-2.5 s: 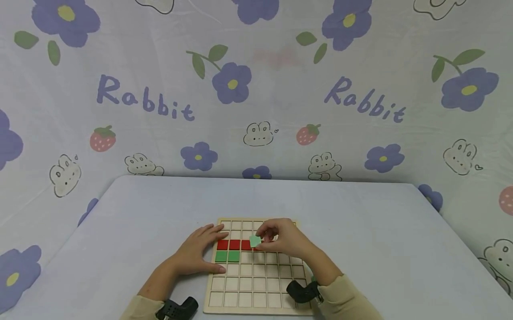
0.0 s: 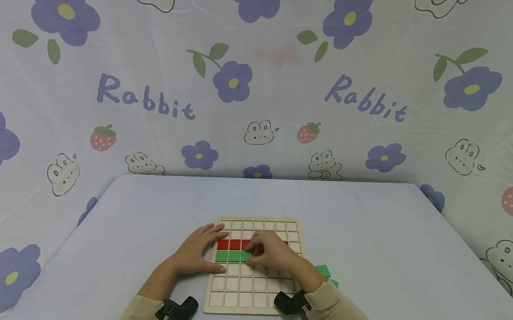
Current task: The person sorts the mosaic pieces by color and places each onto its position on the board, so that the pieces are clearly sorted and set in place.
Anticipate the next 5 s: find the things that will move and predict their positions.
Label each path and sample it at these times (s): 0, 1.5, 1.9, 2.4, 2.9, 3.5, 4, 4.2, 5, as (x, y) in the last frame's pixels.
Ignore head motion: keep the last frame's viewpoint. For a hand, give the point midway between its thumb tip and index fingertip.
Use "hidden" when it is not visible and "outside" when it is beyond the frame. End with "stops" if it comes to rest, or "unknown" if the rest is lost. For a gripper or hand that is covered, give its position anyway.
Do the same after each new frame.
right hand: (251, 249) (256, 243) (268, 243) (284, 247) (301, 250) (320, 258) (326, 263) (327, 264) (329, 269)

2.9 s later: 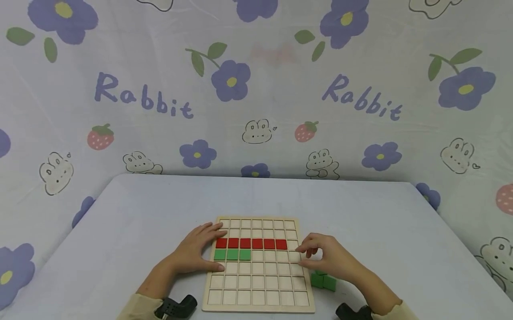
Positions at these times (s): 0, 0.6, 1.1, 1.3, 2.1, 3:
right hand: (297, 249) (316, 257) (323, 262) (324, 263) (326, 268) (325, 274)

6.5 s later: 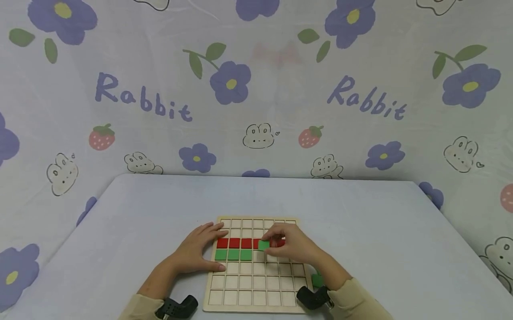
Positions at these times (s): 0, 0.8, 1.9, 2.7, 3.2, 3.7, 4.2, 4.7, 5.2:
green square tile: (264, 245) (257, 254) (258, 256) (256, 261) stops
right hand: (266, 239) (260, 246) (260, 249) (270, 244) (277, 252) (294, 260) (309, 266) (314, 268) (317, 270)

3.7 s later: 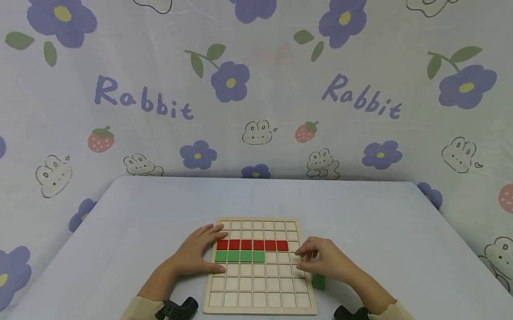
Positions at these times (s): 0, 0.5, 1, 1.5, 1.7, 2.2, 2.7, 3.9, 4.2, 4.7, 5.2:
green square tile: hidden (320, 268) (320, 268) (322, 270) (322, 270) (322, 272) (323, 274) (317, 264) (308, 263) (294, 260) (282, 259)
right hand: (296, 252) (311, 257) (316, 259) (319, 261) (319, 261) (319, 263) (319, 265) (313, 256) (305, 254) (292, 252) (281, 252)

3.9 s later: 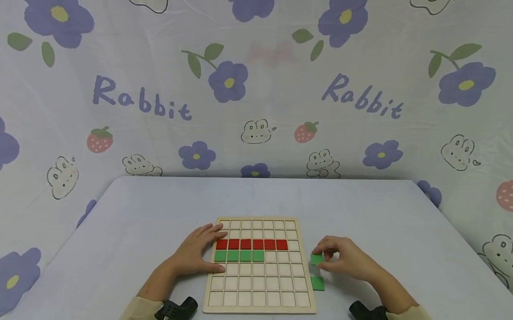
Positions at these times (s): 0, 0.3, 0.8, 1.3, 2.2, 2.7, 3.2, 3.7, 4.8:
green square tile: (317, 260) (308, 258) (294, 256) (282, 255) (269, 253) (269, 255) stops
right hand: (313, 252) (305, 250) (292, 248) (281, 248) (269, 245) (270, 248) (270, 250) (270, 249) (283, 248)

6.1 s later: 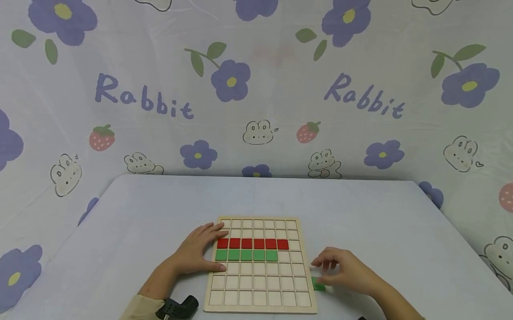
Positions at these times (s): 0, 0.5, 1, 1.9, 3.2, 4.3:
green square tile: (318, 284) (318, 284) (319, 283) (319, 281) (299, 256) (284, 254)
right hand: (312, 263) (315, 269) (314, 273) (315, 271) (297, 249) (284, 247)

